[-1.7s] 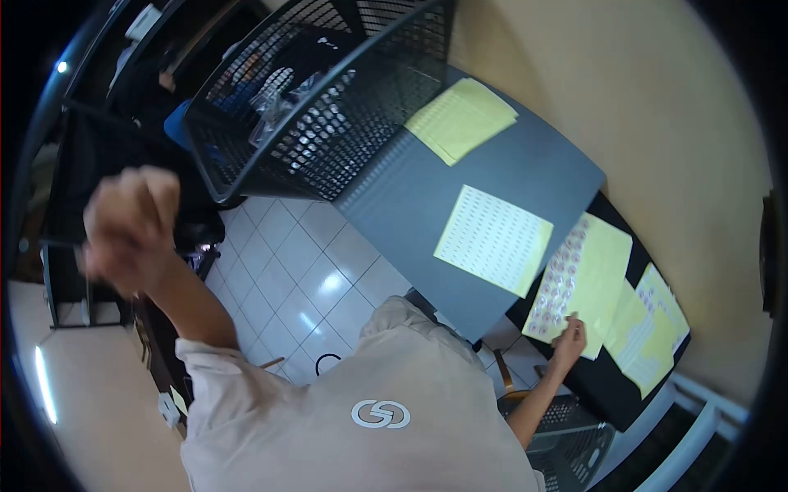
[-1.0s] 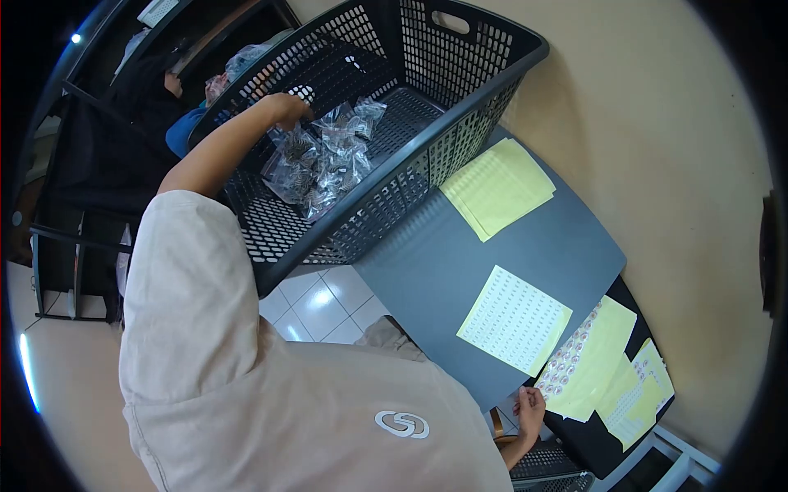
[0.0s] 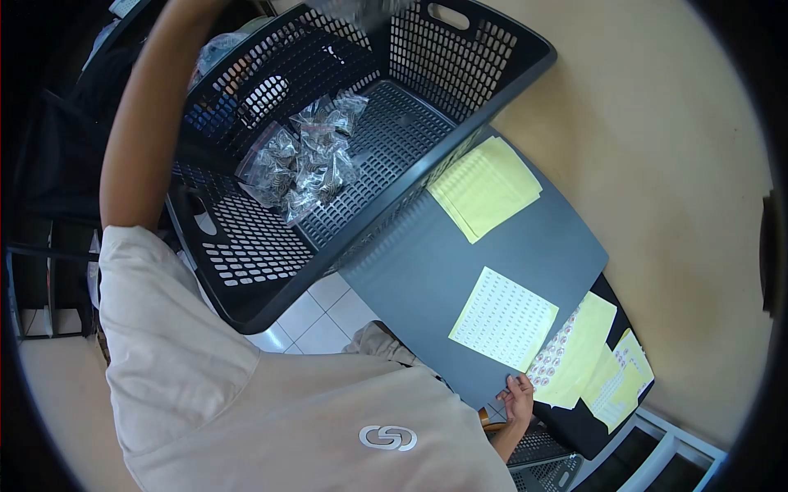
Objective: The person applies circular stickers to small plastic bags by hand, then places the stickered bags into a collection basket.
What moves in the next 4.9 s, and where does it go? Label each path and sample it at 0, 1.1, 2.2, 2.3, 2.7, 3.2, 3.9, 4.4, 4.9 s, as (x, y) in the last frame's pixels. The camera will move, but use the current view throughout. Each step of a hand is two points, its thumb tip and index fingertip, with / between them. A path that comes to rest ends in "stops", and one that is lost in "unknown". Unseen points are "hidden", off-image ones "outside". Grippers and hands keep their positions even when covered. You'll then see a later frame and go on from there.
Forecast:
small clear zip bag of dark items: hidden (550, 336) (492, 371) (492, 369) (486, 330) (476, 333) (476, 331) (482, 335) (530, 319)
round logo sticker: hidden hidden hidden hidden hidden hidden hidden (547, 387) (558, 344)

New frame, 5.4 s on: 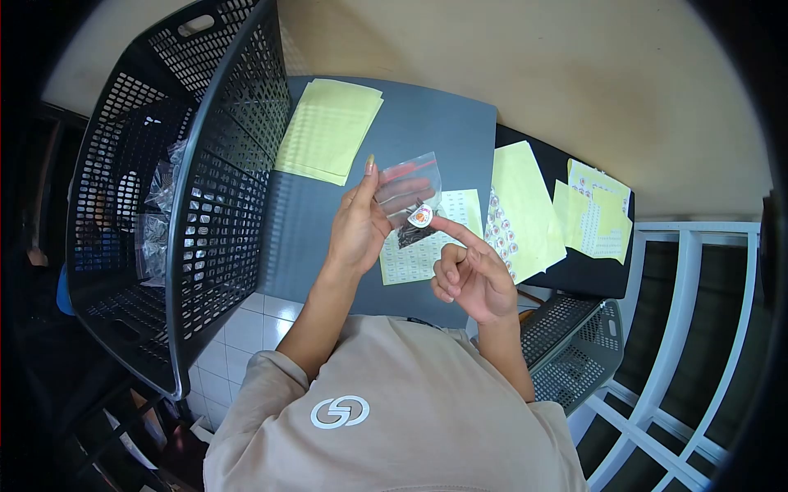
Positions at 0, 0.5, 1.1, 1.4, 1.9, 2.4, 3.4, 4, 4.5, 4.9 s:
small clear zip bag of dark items: (411, 200) (414, 207) (418, 213) (426, 218) (426, 235) (422, 241) (401, 269) (406, 268) (418, 264) (420, 265)
round logo sticker: (420, 215) (418, 217) (423, 218) (431, 220) (432, 238) (431, 237) (402, 272) (405, 268) (414, 266) (418, 266)
left hand: (365, 162)/(411, 167) (374, 164)/(416, 172) (420, 212)/(412, 162) (427, 214)/(419, 165) (426, 230)/(426, 176) (422, 234)/(416, 183) (402, 246)/(406, 237) (400, 241)/(399, 246) (409, 237)/(411, 244) (415, 240)/(418, 245)
right hand: (475, 249)/(432, 220) (462, 245)/(429, 222) (463, 241)/(435, 221) (454, 236)/(446, 219) (440, 230)/(450, 221) (423, 244)/(427, 230) (402, 271)/(400, 271) (402, 271)/(400, 268) (475, 263)/(488, 253) (479, 264)/(484, 260)

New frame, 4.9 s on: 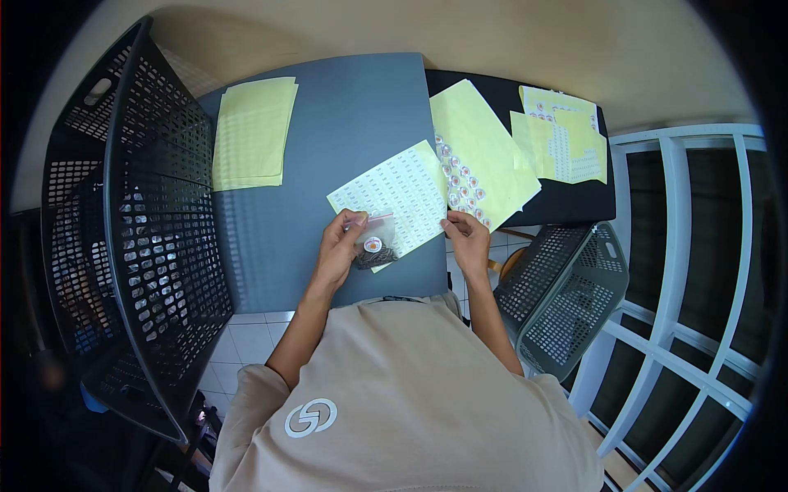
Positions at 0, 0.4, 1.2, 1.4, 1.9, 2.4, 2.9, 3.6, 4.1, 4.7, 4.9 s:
small clear zip bag of dark items: (376, 242) (369, 243) (368, 245) (367, 245) (334, 231) (376, 192) (375, 194) (373, 202) (376, 212) (375, 206) (365, 216)
round logo sticker: (373, 245) (365, 245) (364, 247) (364, 247) (332, 233) hidden hidden (381, 212) (377, 221) hidden hidden
small white label: hidden hidden hidden hidden (461, 217) (362, 210) (359, 194) (353, 191) (356, 188) hidden hidden
sheet of small white labels: (392, 203) (385, 204) (385, 205) (384, 205) (361, 199) stops
left hand: (362, 218)/(368, 223) (353, 220)/(358, 224) (353, 221)/(358, 223) (353, 221)/(358, 223) (315, 204)/(324, 208) (344, 178)/(378, 178) (347, 180)/(383, 175) (353, 192)/(375, 178) (348, 184)/(360, 182) (364, 208)/(370, 197) (346, 213)/(360, 203)
right hand: (443, 222)/(449, 216) (438, 225)/(445, 221) (441, 227)/(447, 228) (441, 227)/(447, 229) (460, 218)/(464, 219) (372, 215)/(375, 212) (368, 196)/(370, 197) (412, 171)/(426, 165) (395, 200)/(399, 199) (378, 218)/(378, 205) (368, 222)/(367, 213)

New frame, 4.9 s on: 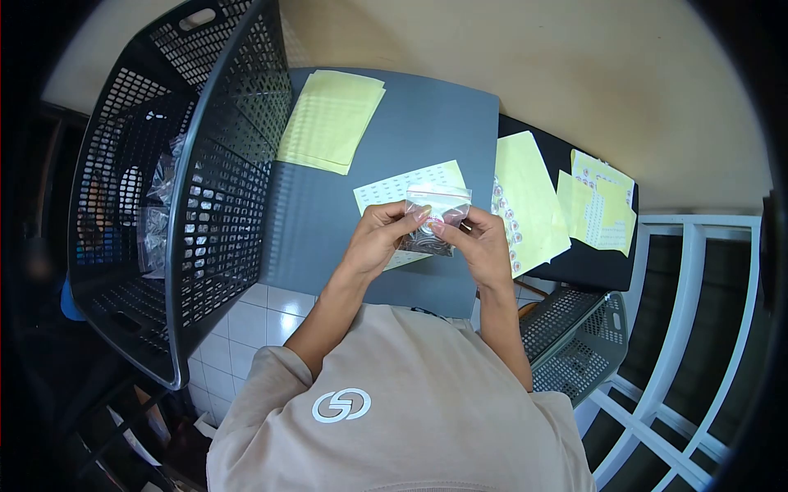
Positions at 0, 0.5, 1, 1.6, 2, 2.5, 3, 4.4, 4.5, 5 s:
small clear zip bag of dark items: (435, 221) (406, 237) (404, 264) (427, 253) (481, 250) (604, 344) hidden hidden hidden hidden
round logo sticker: hidden hidden (406, 267) (426, 257) hidden hidden hidden hidden hidden hidden
left hand: (419, 214)/(432, 209) (399, 233)/(404, 224) (400, 248)/(403, 237) (423, 217)/(425, 232) (474, 239)/(476, 241) (553, 302)/(559, 290) (553, 312)/(552, 304) (140, 289)/(141, 279) (154, 303)/(152, 291) (143, 271)/(142, 266)
right hand: (437, 227)/(437, 219) (411, 240)/(409, 230) (416, 248)/(414, 245) (455, 240)/(451, 242) (525, 280)/(529, 256) (599, 358)/(596, 353) (511, 362)/(507, 365) (427, 218)/(428, 210) (432, 237)/(432, 231) (486, 263)/(485, 259)

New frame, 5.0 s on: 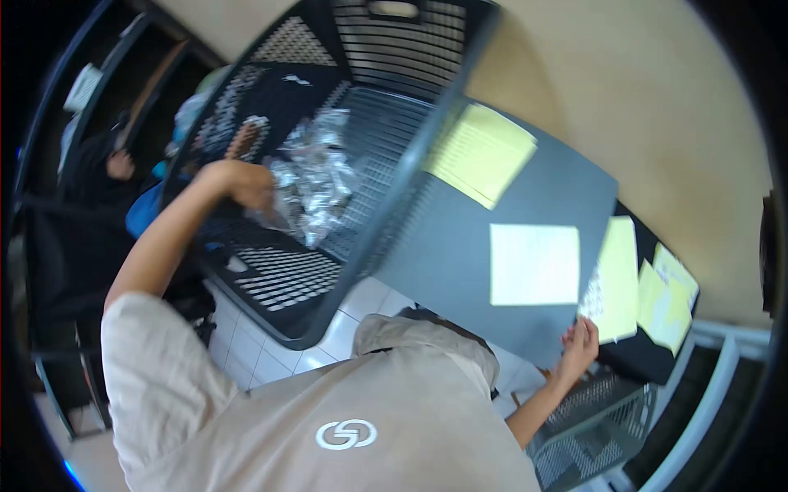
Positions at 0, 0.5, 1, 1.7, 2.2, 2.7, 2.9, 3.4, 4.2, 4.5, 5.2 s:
small clear zip bag of dark items: (273, 207) (199, 297) (574, 313) (530, 335) (506, 312) (536, 282) (541, 276) (566, 249) (581, 252) (583, 253) (576, 250)
round logo sticker: hidden hidden hidden hidden hidden hidden (600, 312) (630, 291) (588, 271) (585, 267) (575, 258)
left hand: (266, 216)/(263, 210) (107, 307)/(87, 269) (570, 308)/(573, 293) (519, 314)/(519, 319) (499, 289)/(497, 292) (525, 255)/(522, 268) (526, 246)/(528, 259) (543, 220)/(550, 240) (560, 223)/(562, 247) (566, 228)/(566, 246) (575, 256)/(566, 230)
right hand: (581, 322)/(581, 318) (618, 311)/(616, 309) (581, 311)/(580, 303) (559, 329)/(558, 328) (602, 310)/(605, 309) (603, 312)/(603, 314) (602, 314)/(602, 315) (633, 304)/(632, 297) (612, 315)/(584, 279) (607, 309)/(581, 274) (590, 303)/(578, 275)

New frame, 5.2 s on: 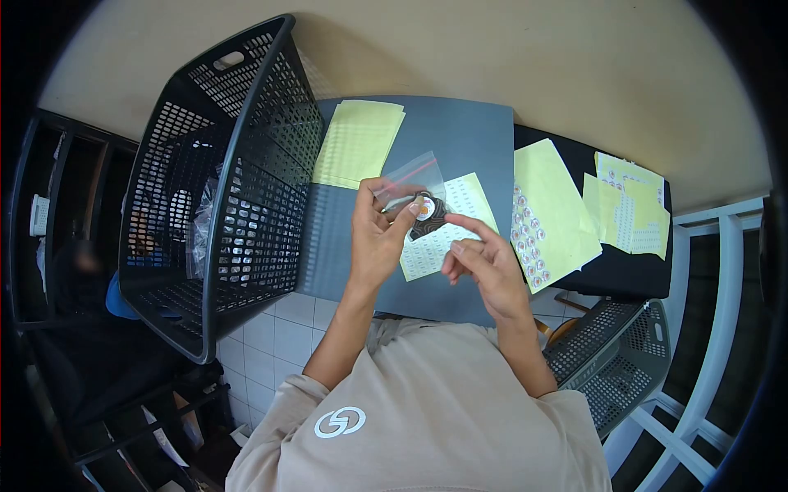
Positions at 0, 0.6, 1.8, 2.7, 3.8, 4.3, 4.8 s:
small clear zip bag of dark items: (419, 199) (431, 226) (421, 266) (444, 272) (468, 211) (503, 153) (511, 148)
round logo sticker: (422, 208) (432, 229) (419, 264) (442, 271) (470, 218) hidden hidden
small white label: hidden hidden hidden hidden (504, 218) (489, 159) (496, 152)
sheet of small white labels: (443, 228) (443, 228) (450, 223) (464, 217) (456, 222) stops
left hand: (419, 206)/(398, 185) (420, 219)/(408, 208) (416, 252)/(419, 245) (443, 258)/(445, 254) (439, 189)/(463, 181) (466, 138)/(505, 131) (490, 150)/(504, 125)
right hand: (455, 249)/(442, 224) (440, 235)/(447, 220) (496, 245)/(507, 234) (506, 238)/(512, 234) (525, 233)/(513, 219) (521, 203)/(501, 165) (516, 192)/(502, 155)

